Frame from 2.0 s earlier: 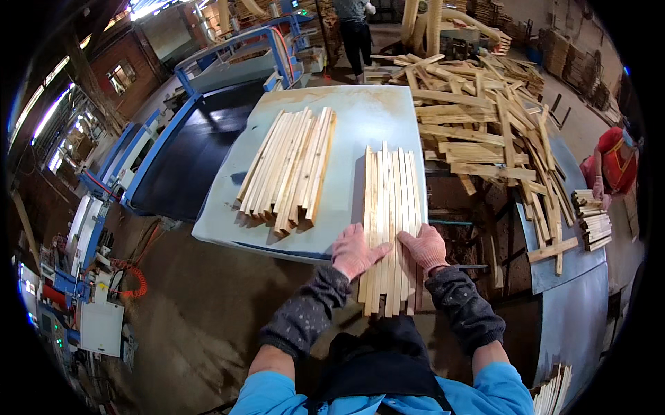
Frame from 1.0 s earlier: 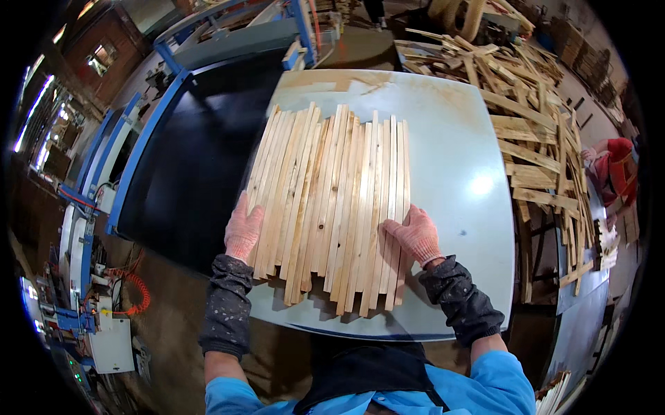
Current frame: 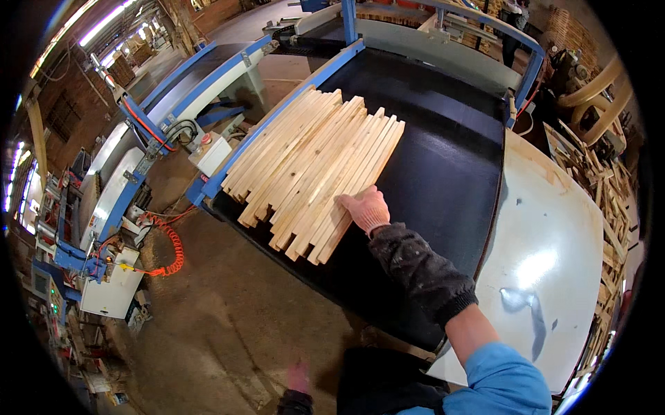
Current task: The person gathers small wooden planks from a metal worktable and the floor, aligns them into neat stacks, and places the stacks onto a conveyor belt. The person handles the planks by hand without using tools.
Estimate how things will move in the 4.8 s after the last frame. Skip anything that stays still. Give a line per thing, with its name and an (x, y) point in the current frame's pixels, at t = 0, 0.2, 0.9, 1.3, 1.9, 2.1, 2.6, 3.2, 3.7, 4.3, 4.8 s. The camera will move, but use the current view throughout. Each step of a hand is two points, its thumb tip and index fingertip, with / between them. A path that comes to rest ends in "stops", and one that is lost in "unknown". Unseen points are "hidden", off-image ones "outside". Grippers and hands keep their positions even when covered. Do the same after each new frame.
bundle of pale wooden strips: (291, 161) (293, 160) (372, 141) stops
left hand: (299, 358)/(292, 352) (326, 381)/(323, 379) (397, 341)/(388, 340) (465, 369)/(458, 362) (515, 377)/(512, 376) (526, 390)/(525, 389) outside unknown
right hand: (341, 198)/(368, 195) (349, 200)/(362, 197) (489, 404)/(487, 391) outside outside outside unknown

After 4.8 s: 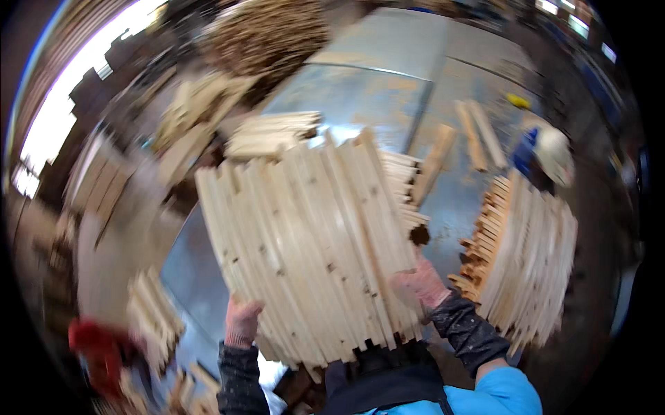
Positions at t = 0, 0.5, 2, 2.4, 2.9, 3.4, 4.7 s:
wide layer of wooden strips: (312, 249) outside hidden hidden hidden hidden hidden
left hand: (258, 300)/(255, 280) outside unknown
right hand: (393, 277)/(398, 246) (388, 348)/(367, 313) outside unknown

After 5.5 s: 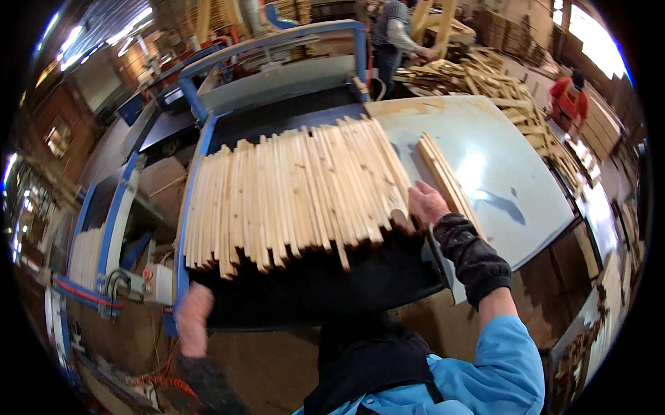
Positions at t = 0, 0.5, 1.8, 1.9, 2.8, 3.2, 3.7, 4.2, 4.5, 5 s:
left hand: (198, 297)/(201, 287) (336, 384)/(334, 387) (445, 319)/(436, 323) (452, 315)/(445, 319) (520, 261)/(511, 264) (537, 249)/(530, 256) (564, 233)/(563, 233) (589, 266)/(584, 267) stops
right hand: (412, 189)/(416, 183) (401, 333)/(391, 327) (471, 382)/(465, 387) (479, 380)/(469, 385) (557, 289)/(552, 292) (581, 282)/(578, 289) (594, 294)/(593, 304) (596, 289)/(595, 299) (596, 289)/(595, 296) (609, 286)/(610, 288)

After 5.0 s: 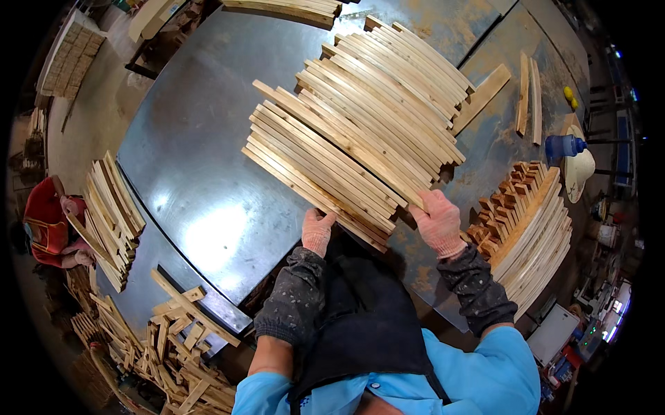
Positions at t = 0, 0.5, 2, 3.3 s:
single thin wooden strip: (312, 201) (277, 221) (237, 222) (235, 214)
left hand: (331, 211)/(325, 210) (289, 222)/(288, 221) (250, 231)/(237, 229) (299, 207)/(273, 199)
right hand: (410, 208)/(416, 195) (360, 261)/(361, 236) (450, 156)/(464, 147) (421, 185)/(416, 179)

